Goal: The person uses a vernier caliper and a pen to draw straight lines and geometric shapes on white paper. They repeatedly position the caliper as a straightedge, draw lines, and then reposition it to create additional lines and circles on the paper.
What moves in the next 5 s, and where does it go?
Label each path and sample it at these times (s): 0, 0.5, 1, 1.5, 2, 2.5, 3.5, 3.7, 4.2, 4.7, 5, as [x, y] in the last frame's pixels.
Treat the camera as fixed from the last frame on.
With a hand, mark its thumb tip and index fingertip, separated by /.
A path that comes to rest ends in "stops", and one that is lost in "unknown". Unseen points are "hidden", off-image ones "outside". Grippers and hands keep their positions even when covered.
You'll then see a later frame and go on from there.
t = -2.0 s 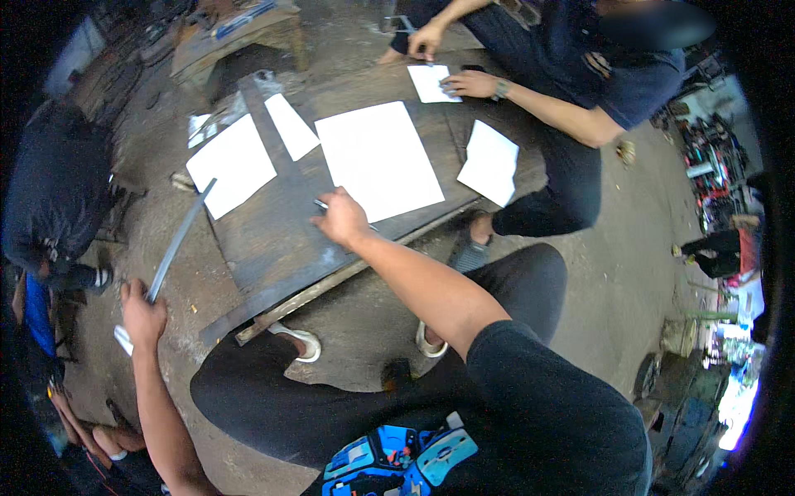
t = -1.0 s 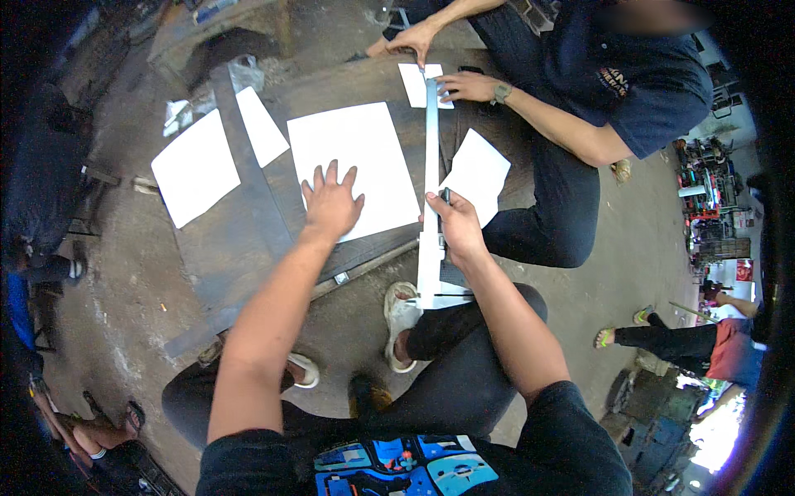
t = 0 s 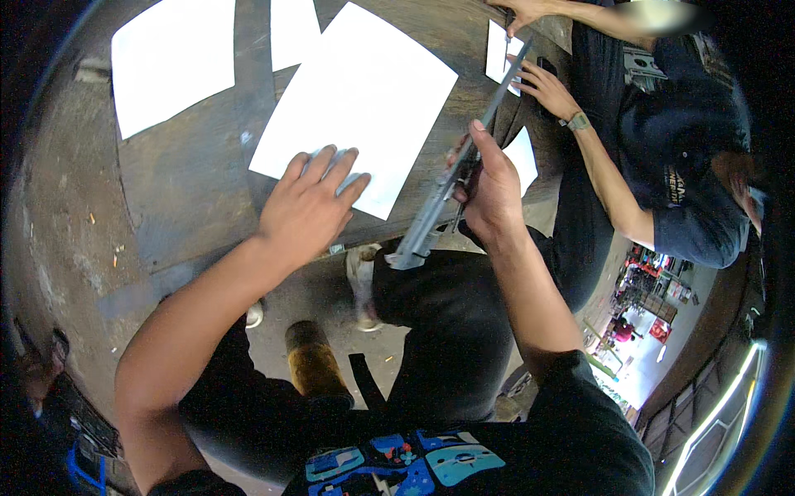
steel vernier caliper: [456, 171] [440, 181] [389, 169] [384, 189] [397, 195] [401, 194] [406, 175] [409, 179] [410, 186] [403, 190] [397, 193]
black pen: [470, 174] [460, 170] [406, 185] [458, 119] [446, 123] [435, 117] [456, 61] [461, 58] [462, 51] stops
large white paper sheet with drawn lines: [353, 109] [353, 135] stops
left hand: [342, 212]/[357, 177] [383, 216]/[367, 192] [385, 227]/[364, 199] [378, 226]/[363, 201] [374, 235]/[356, 221] [379, 232]/[361, 224] [384, 243]/[369, 244] [391, 244]/[377, 246] [393, 243]/[381, 244] [384, 243]/[377, 245] [377, 244]/[371, 249]
right hand: [471, 130]/[457, 143] [442, 165]/[415, 164] [387, 193]/[376, 195] [436, 126]/[444, 105] [427, 142]/[431, 121] [427, 141]/[419, 107] [437, 79]/[451, 70] [439, 74]/[449, 66] [443, 69]/[452, 62] [443, 65]/[448, 57] [439, 65]/[441, 57]

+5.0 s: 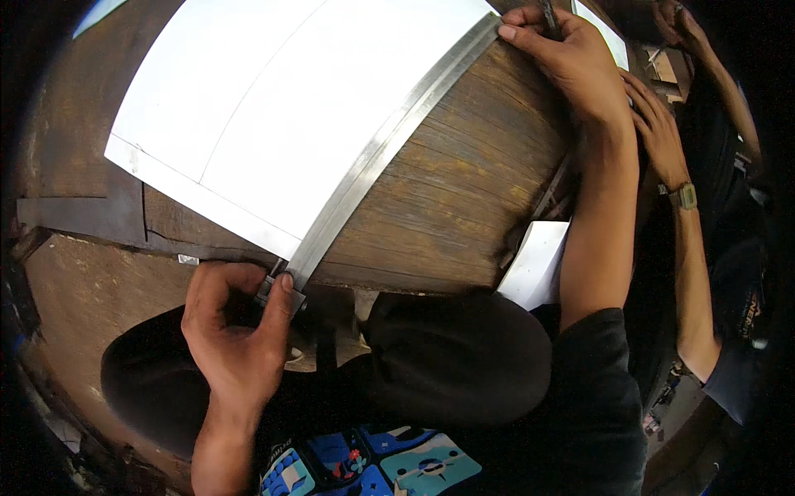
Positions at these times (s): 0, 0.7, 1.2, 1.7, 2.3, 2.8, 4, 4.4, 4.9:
steel vernier caliper: [338, 208] [329, 199] [324, 208] [352, 172] [374, 128] [388, 119] [385, 116] [388, 111] [385, 128]
black pen: [549, 17] hidden hidden [499, 20] [479, 2] hidden hidden [504, 1] [505, 0]
left hand: [277, 283]/[259, 287] [263, 277]/[253, 265] [264, 277]/[253, 265] [258, 276]/[246, 269] [276, 266]/[303, 214] [268, 269]/[300, 224] [270, 265]/[299, 225] [265, 265]/[292, 225] [279, 246]/[300, 222]
right hand: [503, 32]/[511, 28] [490, 33]/[482, 4] [485, 34]/[479, 7] [495, 31]/[476, 10] [491, 24]/outside [520, 46]/[491, 11] [512, 40]/[494, 10] [526, 47]/[497, 13] [499, 30]/[483, 10]

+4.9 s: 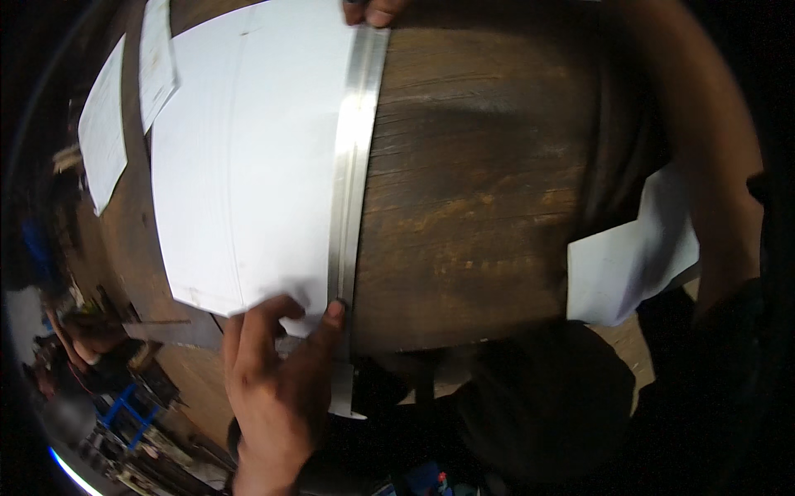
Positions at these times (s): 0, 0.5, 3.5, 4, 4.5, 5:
steel vernier caliper: [347, 217] [374, 267] [323, 275] [323, 274] [338, 273] [363, 249]
left hand: [322, 335]/[331, 312] [469, 344]/[392, 278] [339, 353]/[299, 333] [340, 353]/[301, 334] [329, 359]/[303, 327] [486, 261]/[370, 196]
right hand: [395, 23]/[374, 9] [414, 13]/outside unknown

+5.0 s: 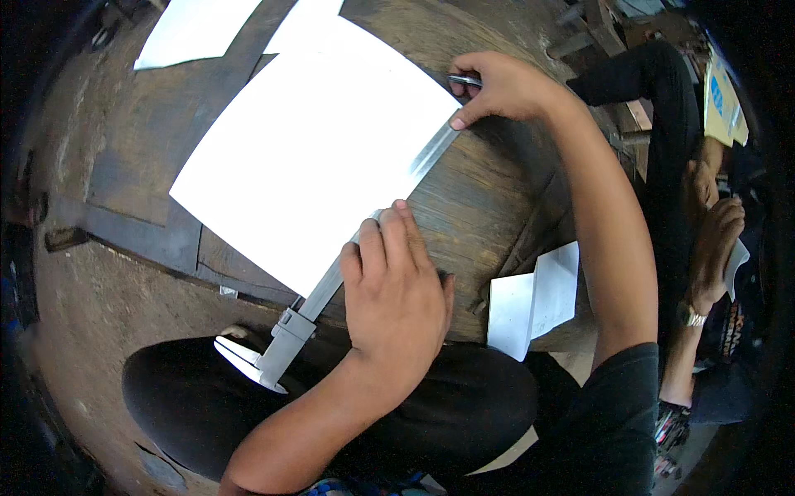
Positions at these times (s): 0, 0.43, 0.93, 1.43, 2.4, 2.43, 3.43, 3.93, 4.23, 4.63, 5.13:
steel vernier caliper: [356, 242] [371, 259] [367, 248] [391, 200] [361, 233] [359, 233] [388, 252] [394, 251] [394, 253] [400, 253] [394, 263]
black pen: [466, 81] [503, 53] [498, 115] [490, 159] [490, 112] [497, 108] [426, 241] [428, 217] [413, 232] [401, 232] [371, 283]
left hand: [443, 278]/[402, 204] [456, 274]/[413, 207] [452, 281]/[413, 212] [388, 248]/[395, 204] [351, 209]/[427, 149] [352, 210]/[427, 150] [406, 197]/[451, 141] [417, 166]/[451, 135] [417, 171]/[452, 135] [418, 170]/[465, 132] [416, 194]/[461, 140]
right hand: [460, 128]/[468, 91] [458, 82]/[478, 82] [469, 68]/[459, 89] [486, 165]/[474, 145] [488, 116]/[478, 109] [497, 109]/[489, 102] [395, 226]/[409, 228] [386, 205]/[400, 203] [368, 220]/[383, 220] [359, 218]/[375, 221] [334, 257]/[348, 258]

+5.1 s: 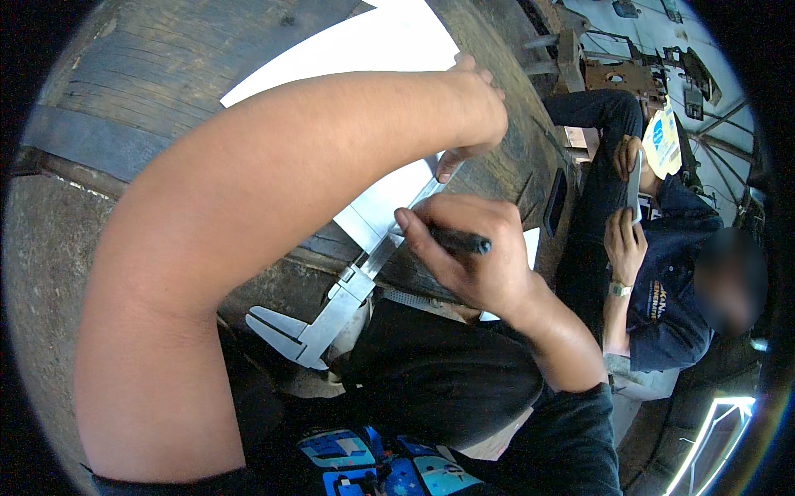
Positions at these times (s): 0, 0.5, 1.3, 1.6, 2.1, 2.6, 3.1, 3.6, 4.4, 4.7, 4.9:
steel vernier caliper: [397, 233] [402, 230] [399, 231] [400, 231] [385, 249] [397, 232] [395, 232] [388, 216] [403, 208] stops
black pen: [447, 238] [458, 217] [450, 220] [452, 217] [434, 246] [449, 216] [458, 214] [525, 171] [457, 192] [459, 199] [464, 200]
left hand: [436, 173]/[470, 137] [438, 178]/[473, 136] [437, 179]/[469, 132] [439, 178]/[469, 133] [437, 182]/[468, 138] [437, 180]/[472, 137] [435, 168]/[470, 134] [426, 175]/[467, 136] [432, 163]/[473, 132] [419, 287]/[420, 220] [422, 281]/[411, 213]
right hand: [411, 213]/[419, 216] [414, 203]/[422, 210] [399, 211]/[411, 219] [401, 211]/[415, 221] [386, 231]/[401, 240] [397, 211]/[411, 223] [408, 199]/[423, 210] [503, 165]/[501, 178] [468, 199]/[447, 174] stops

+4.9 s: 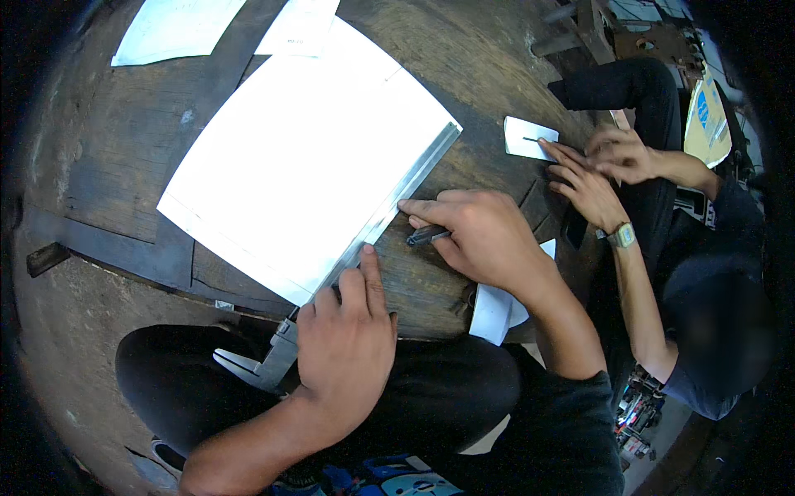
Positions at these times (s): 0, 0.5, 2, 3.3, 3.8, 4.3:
black pen: [429, 234] [483, 227] [401, 233] [423, 199] [421, 187] [454, 134]
right hand: [439, 236]/[408, 204] [442, 203]/[438, 181] [350, 225]/[367, 223] [374, 180]/[397, 192] [376, 165]/[406, 179] [410, 123]/[435, 142]

